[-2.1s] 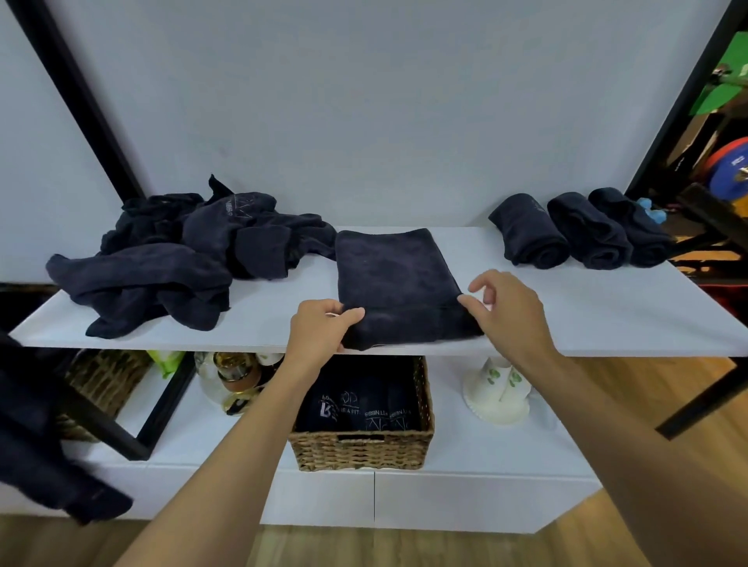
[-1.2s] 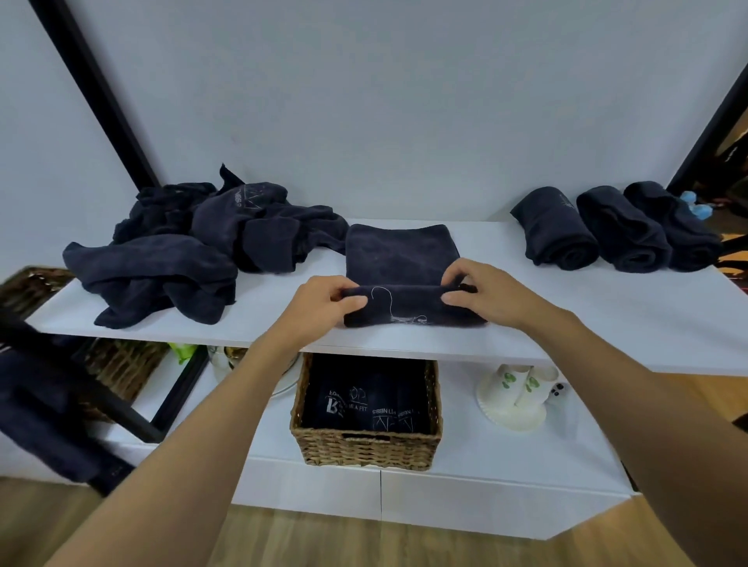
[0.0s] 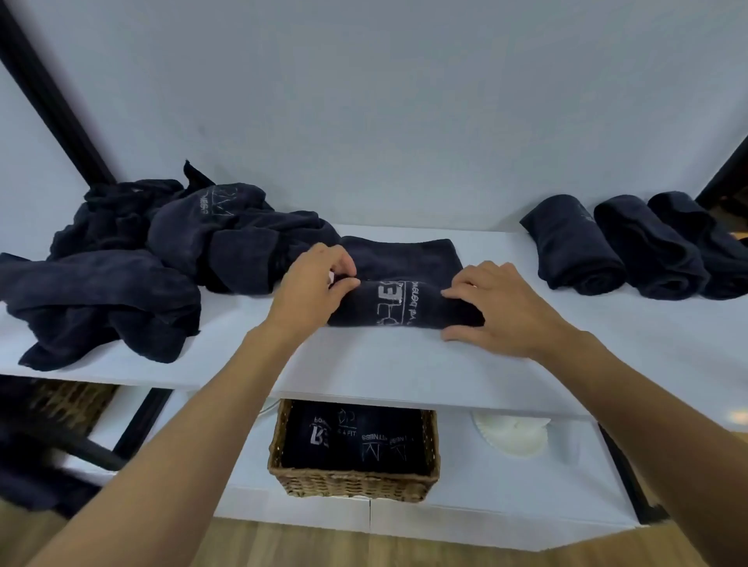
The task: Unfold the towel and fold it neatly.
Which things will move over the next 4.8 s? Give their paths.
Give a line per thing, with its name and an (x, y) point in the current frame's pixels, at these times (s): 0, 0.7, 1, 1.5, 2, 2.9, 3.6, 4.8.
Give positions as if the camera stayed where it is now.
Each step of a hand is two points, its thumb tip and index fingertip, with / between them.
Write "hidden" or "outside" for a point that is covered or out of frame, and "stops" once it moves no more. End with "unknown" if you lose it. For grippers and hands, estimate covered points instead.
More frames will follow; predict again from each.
navy towel with white logo: (400, 292) (404, 253) (402, 242) (391, 232) (452, 225) (550, 216) (543, 226) (543, 226)
navy towel with white logo: (263, 251) (263, 251) (263, 251) (263, 251) (263, 251) (263, 251) (263, 251) (402, 127)
left hand: (356, 276)/(351, 274) (358, 259)/(360, 263) (369, 253)/(364, 242) (362, 225)/(352, 242) (414, 222)/(404, 198) (522, 227)/(515, 232) (354, 256)/(348, 250) outside
right hand: (444, 326)/(446, 298) (435, 260)/(434, 252) (429, 258)/(428, 253) (417, 263)/(414, 230) (467, 237)/(466, 229) (552, 238)/(566, 228) (376, 251)/(362, 239) outside

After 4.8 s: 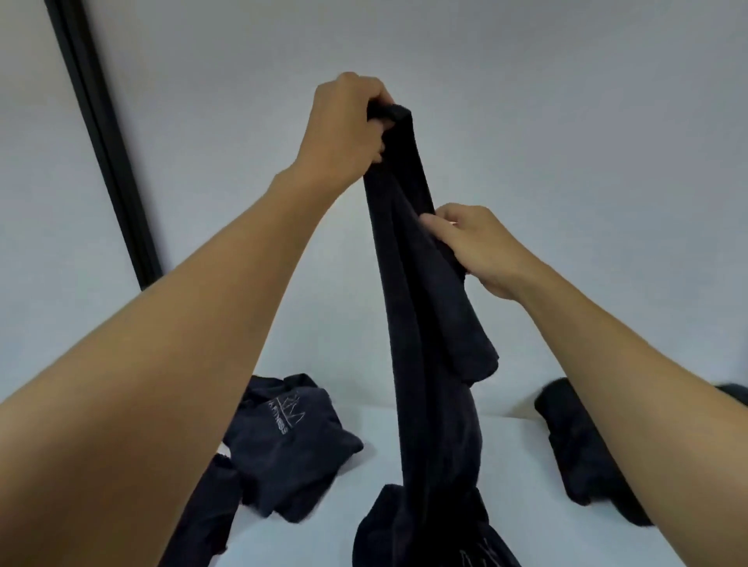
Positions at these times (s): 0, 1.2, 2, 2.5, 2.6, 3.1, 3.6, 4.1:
navy towel with white logo: (435, 351) (481, 138) outside (444, 499) (445, 498) (445, 494) (434, 517) (445, 527)
left hand: (376, 120)/(392, 117) outside (295, 455)/(282, 477) (355, 366)/(345, 367) (360, 374)/(350, 372) (372, 409)/(364, 391) (337, 559)/(322, 528) (336, 557)/(321, 541)
right hand: (423, 216)/(425, 238) outside (621, 487)/(668, 528) (544, 369)/(550, 373) (537, 373)/(539, 384) (519, 423)/(515, 397) outside outside

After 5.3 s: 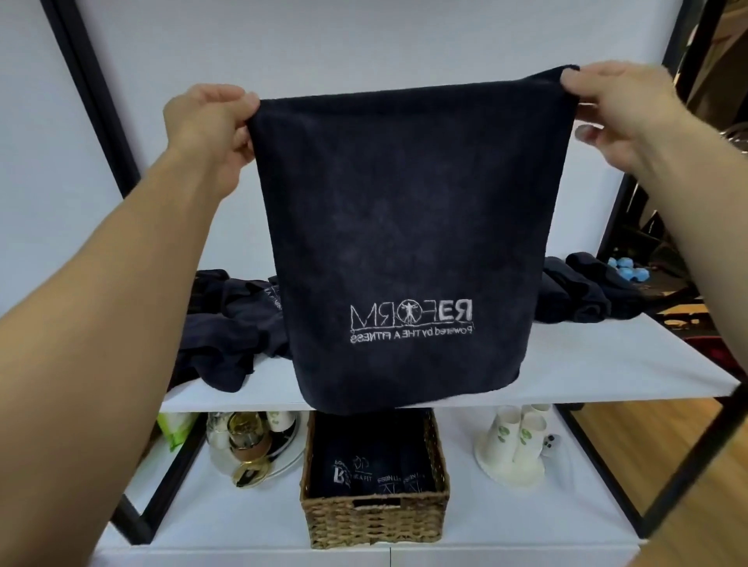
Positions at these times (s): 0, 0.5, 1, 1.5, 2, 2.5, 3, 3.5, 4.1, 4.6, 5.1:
navy towel with white logo: (411, 240) (405, 201) (406, 218) (399, 180) (397, 345) (404, 332) (406, 333) (420, 340) (413, 355) (420, 343) (427, 344)
left hand: (258, 103)/(247, 97) (251, 95)/(254, 77) (292, 128)/(291, 117) (300, 143)/(283, 139) (294, 354)/(293, 355) (331, 295)/(328, 294) (396, 328)/(386, 308) (333, 286)/(344, 279) (396, 456)/(410, 402) (401, 372)/(405, 374) (394, 362)/(395, 362)
right hand: (557, 77)/(566, 79) (550, 77)/(552, 54) (512, 92)/(516, 86) (525, 116)/(532, 108) (520, 347)/(519, 343) (468, 288)/(473, 287) (423, 305)/(434, 302) (446, 325)/(459, 324) (458, 368)/(463, 374) (433, 411)/(441, 361) (472, 363)/(469, 365)

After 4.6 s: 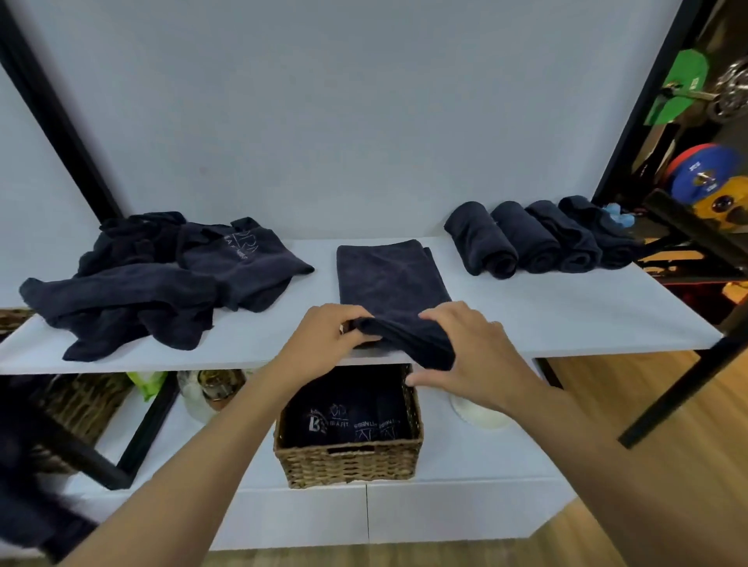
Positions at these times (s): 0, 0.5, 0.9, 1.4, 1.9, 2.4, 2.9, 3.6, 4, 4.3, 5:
navy towel with white logo: (395, 298) (409, 297) (403, 295) (398, 290) (387, 287) (379, 272) (387, 259) (384, 240) (374, 233) (414, 230) (449, 230)
left hand: (374, 329)/(379, 331) (367, 318)/(368, 317) (366, 322)/(359, 319) (356, 306)/(359, 308) (361, 331)/(352, 307) (352, 273)/(347, 277) (362, 281)/(358, 263) (362, 246)/(353, 247) (354, 218)/(334, 222) (408, 228)/(391, 215) (443, 230)/(441, 230)
right hand: (407, 372)/(418, 317) (452, 318)/(449, 320) (447, 340)/(443, 332) (439, 298)/(431, 290) (428, 321)/(424, 300) (418, 270)/(417, 270) (408, 261)/(409, 267) (397, 238)/(398, 236) (396, 249)/(393, 229) (417, 238)/(428, 227) (456, 222)/(458, 223)

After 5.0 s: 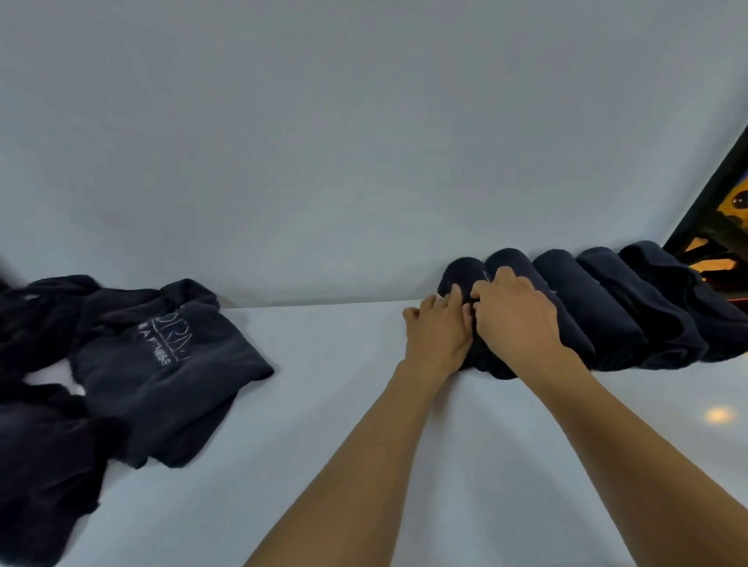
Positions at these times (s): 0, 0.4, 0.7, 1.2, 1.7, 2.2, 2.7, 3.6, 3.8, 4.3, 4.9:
navy towel with white logo: (166, 365) (166, 365) (146, 350) (225, 269) (288, 228) (297, 240) (326, 235) (371, 203) (349, 160) outside hidden
left hand: (460, 302)/(455, 296) (317, 341)/(306, 319) (212, 365)/(214, 360) (107, 80)/(103, 143) outside/(225, 30) (243, 23)/(216, 23) (68, 19)/(73, 45) (204, 162)/(182, 174) outside unknown
right hand: (480, 295)/(483, 293) (357, 323)/(346, 310) (250, 372)/(253, 361) (135, 90)/(143, 103) outside (347, 54)/(329, 71) (423, 111)/(454, 126) outside outside unknown

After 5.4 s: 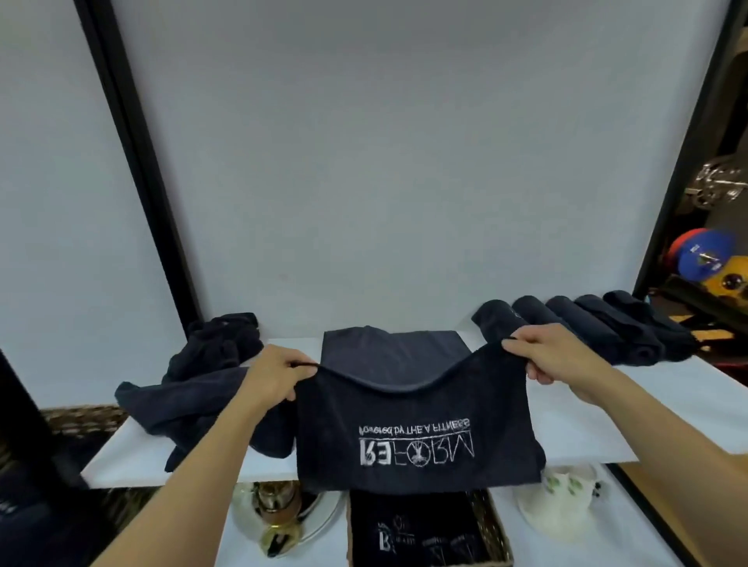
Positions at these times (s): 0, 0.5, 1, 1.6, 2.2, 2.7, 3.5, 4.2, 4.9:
navy towel with white logo: (415, 409) (406, 377) (408, 380) (407, 383) (432, 394) (444, 411) (443, 301) (431, 280) (425, 297)
left hand: (312, 370)/(317, 372) (328, 306)/(323, 309) (341, 359)/(323, 347) (336, 430)/(316, 435) (345, 411)/(333, 429) (427, 496)/(402, 490) (313, 201)/(308, 205) (327, 181)/(322, 173) (318, 180)/(312, 166)
right hand: (506, 345)/(522, 362) (460, 291)/(462, 299) (467, 356)/(474, 348) (507, 394)/(508, 396) (522, 294)/(521, 294) (527, 346)/(527, 345) (576, 185)/(579, 182) (557, 165)/(562, 162) (548, 174)/(547, 171)

